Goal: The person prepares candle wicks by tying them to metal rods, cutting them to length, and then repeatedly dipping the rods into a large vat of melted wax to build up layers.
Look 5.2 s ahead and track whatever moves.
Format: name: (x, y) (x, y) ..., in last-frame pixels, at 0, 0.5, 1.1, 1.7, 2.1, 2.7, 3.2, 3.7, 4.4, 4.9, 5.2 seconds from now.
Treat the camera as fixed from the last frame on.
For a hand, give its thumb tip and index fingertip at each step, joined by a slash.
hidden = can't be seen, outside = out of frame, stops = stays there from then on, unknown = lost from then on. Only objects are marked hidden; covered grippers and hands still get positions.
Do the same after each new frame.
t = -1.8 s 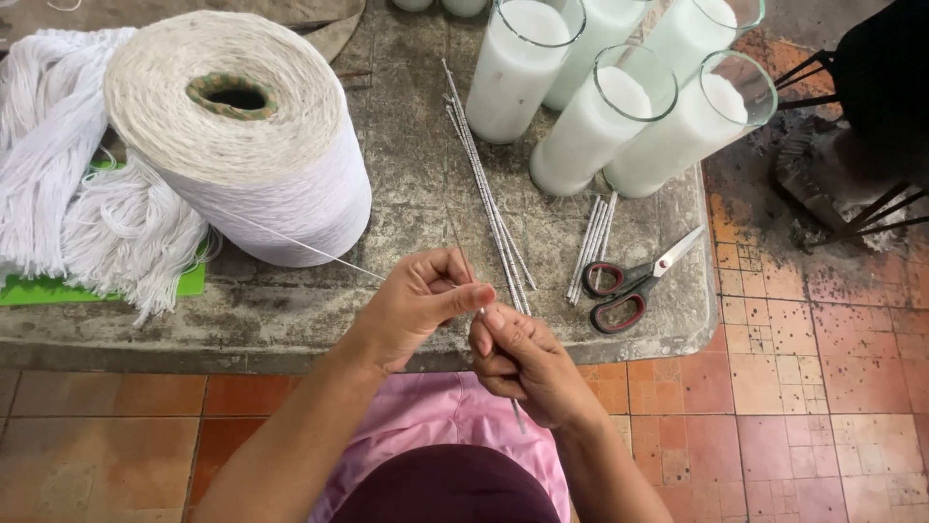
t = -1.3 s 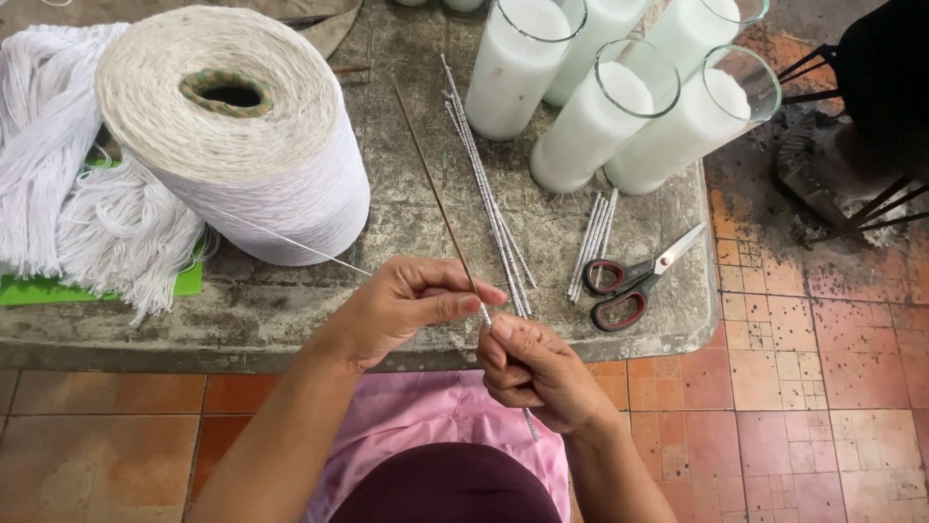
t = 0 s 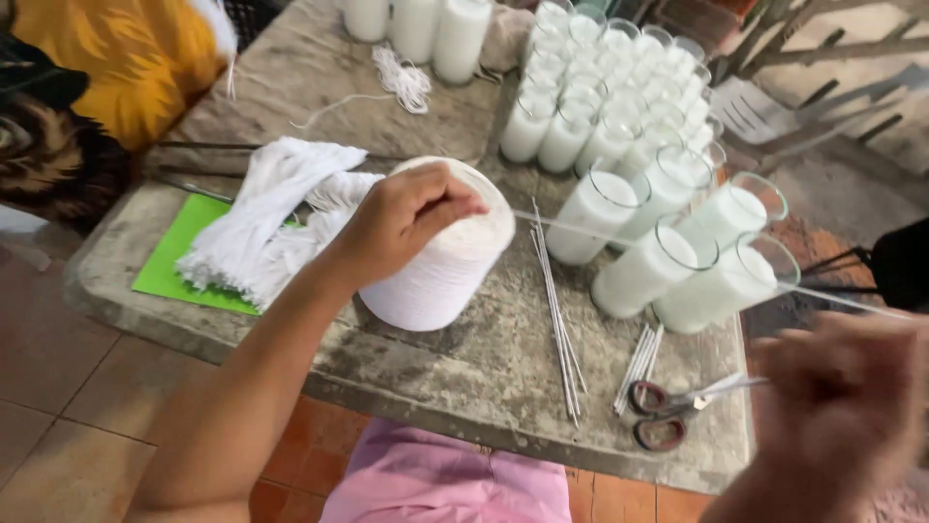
thin metal rod: (777, 381) hidden hidden (771, 380) (615, 388) (659, 324) (674, 329) (583, 327) (566, 329) (567, 370) (535, 344)
large spool of white string: (433, 254) (430, 282) (424, 261) stops
strand of white wick string: (624, 241) (681, 290) (602, 343) (540, 206) (562, 343) (497, 355) (553, 356) (429, 369) (423, 362) (430, 357) (433, 357)
left hand: (475, 209)/(480, 208) (501, 213)/(494, 222) (589, 342)/(581, 358) (333, 117)/(342, 141) (509, 250)/(537, 269) (287, 372)/(293, 329) (516, 367)/(513, 380) (586, 365)/(598, 357) (569, 352)/(585, 346) (572, 362)/(597, 358) (573, 379)/(565, 387)

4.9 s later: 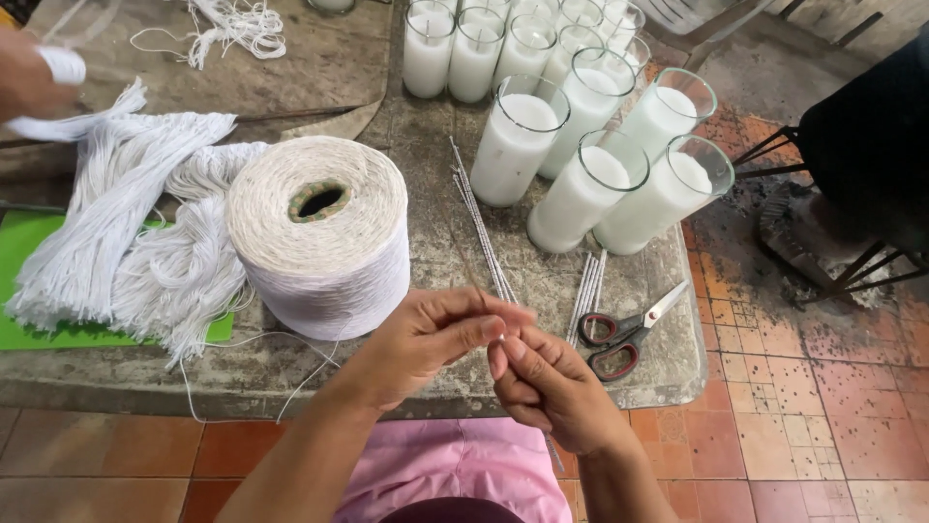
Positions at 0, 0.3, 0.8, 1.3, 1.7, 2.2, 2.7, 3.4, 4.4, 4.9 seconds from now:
thin metal rod: (502, 337) (462, 317) (500, 316) (485, 304) (492, 307) (492, 313) (494, 317) (500, 320) (503, 323) (498, 313)
strand of white wick string: (335, 363) (335, 364) (343, 363) (346, 364) (341, 358) (350, 362) (354, 360) (353, 359) (345, 361) (346, 363)
left hand: (502, 331)/(532, 319) (504, 352)/(499, 360) (489, 327)/(498, 321) (485, 324)/(490, 318) (496, 326)/(509, 315) (506, 326)/(507, 326) (513, 333)/(490, 334) (501, 338)/(516, 294) (495, 327)/(503, 315) (489, 319)/(485, 310)
right hand: (513, 345)/(500, 374) (504, 361)/(493, 393) (506, 340)/(510, 344) (500, 330)/(506, 327) (513, 338)/(498, 360) (507, 337)/(488, 354) (511, 344)/(498, 376) (525, 350)/(518, 383) (514, 335)/(502, 361) (510, 323)/(497, 331)

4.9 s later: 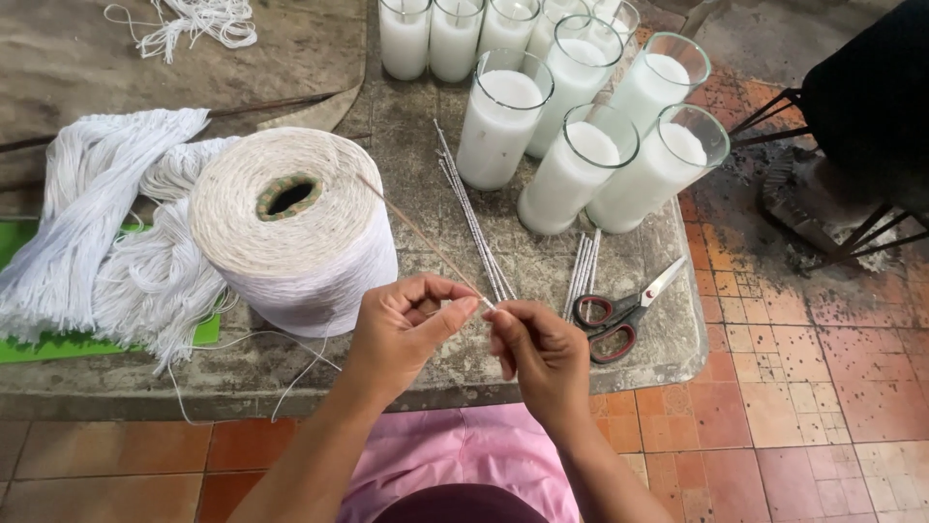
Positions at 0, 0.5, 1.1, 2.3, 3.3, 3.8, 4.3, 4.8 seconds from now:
thin metal rod: (485, 302) (480, 303) (478, 306) (484, 324) (731, 287) (492, 331) stops
strand of white wick string: (328, 362) (335, 361) (335, 362) (338, 362) (494, 316) (384, 349) (341, 359) (346, 356)
left hand: (475, 310)/(471, 300) (494, 299)/(486, 297) (489, 320)/(500, 314) (485, 314)/(454, 324) (279, 362)/(297, 385) (509, 384)/(500, 296) (485, 340)/(495, 320) (480, 332)/(489, 323)
right hand: (497, 312)/(485, 321) (480, 325)/(486, 315) (498, 330)/(479, 340) (497, 337)/(492, 369) (747, 270)/(738, 272) (498, 343)/(496, 328) (494, 333)/(487, 355) (492, 335)/(477, 358)

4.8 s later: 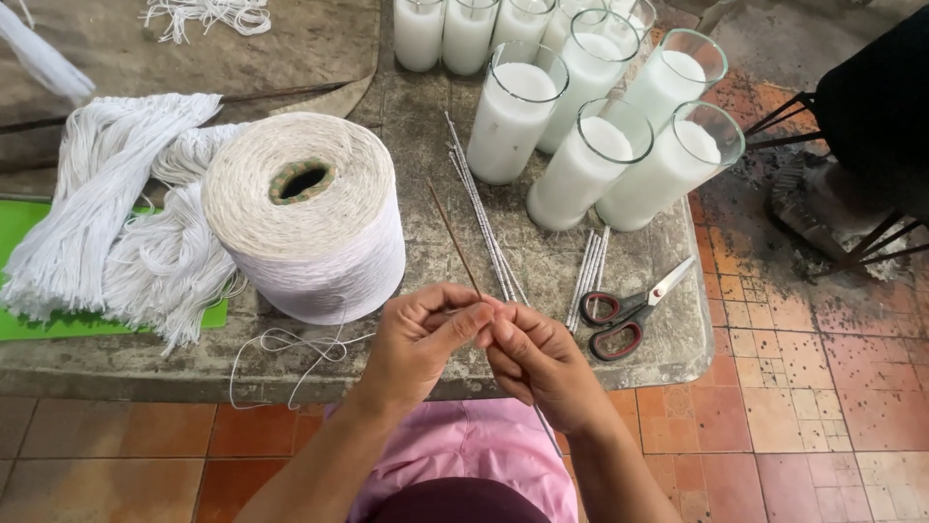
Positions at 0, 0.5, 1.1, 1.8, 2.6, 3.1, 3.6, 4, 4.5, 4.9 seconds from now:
thin metal rod: (493, 320) (498, 322) (499, 335) (503, 312) (501, 312) (501, 315) (500, 320) (501, 331) (503, 335) (514, 311)
right hand: (499, 324)/(483, 347) (508, 331)/(491, 357) (521, 325)/(483, 346) (497, 321)/(498, 308) (496, 322)/(499, 306) (497, 320)/(502, 313) (508, 319)/(492, 337) (507, 333)/(495, 364) (504, 347)/(496, 355) (497, 316)/(503, 311)

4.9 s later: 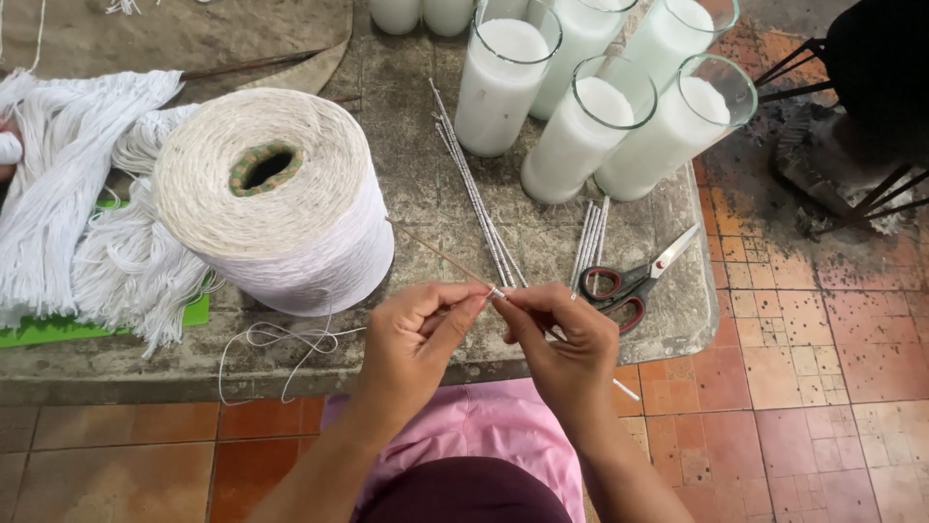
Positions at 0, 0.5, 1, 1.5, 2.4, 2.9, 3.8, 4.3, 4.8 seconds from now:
thin metal rod: (508, 298) (498, 316) (497, 310) (496, 305) (497, 310) (490, 322) (493, 329) (505, 307) (498, 312)
right hand: (490, 303)/(497, 297) (501, 302)/(485, 331) (502, 299)/(483, 324) (499, 297)/(481, 319) (494, 304)/(478, 332) (483, 318)/(473, 337) (496, 329)/(494, 365) (491, 307)/(493, 314) (496, 302)/(487, 329)

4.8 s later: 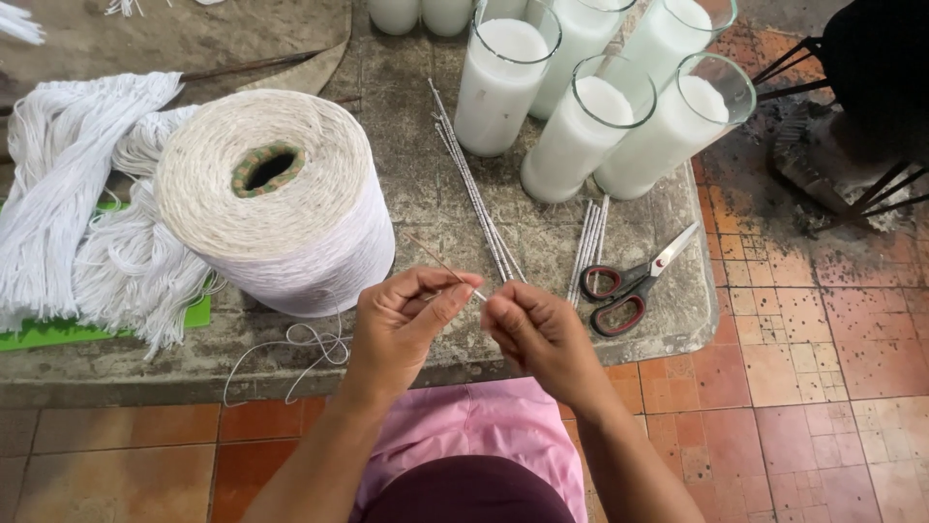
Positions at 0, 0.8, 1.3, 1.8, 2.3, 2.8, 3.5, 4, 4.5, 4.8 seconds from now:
thin metal rod: (498, 311) (512, 309) (503, 317) (516, 322) (518, 324) (517, 325) (541, 334) (626, 319) (639, 333) (637, 332)
strand of white wick string: (337, 346) (342, 339) (341, 341) (340, 342) (337, 344) (338, 338) (340, 333) (351, 350) (527, 360) (517, 342)
left hand: (474, 295)/(479, 280) (479, 291)/(483, 280) (481, 288)/(482, 272) (480, 303)/(483, 294) (476, 305)/(476, 295) (471, 301)/(464, 297) (465, 301)/(474, 293) (509, 351)/(502, 360) (517, 382)/(509, 389) (501, 351)/(494, 371)
right hand: (496, 301)/(487, 328) (482, 299)/(483, 299) (494, 302)/(477, 314) (475, 321)/(492, 306) (469, 320)/(482, 297) (475, 308)/(461, 311) (486, 310)/(482, 300) (517, 329)/(505, 320) (539, 332)/(526, 333) (530, 348)/(522, 349)

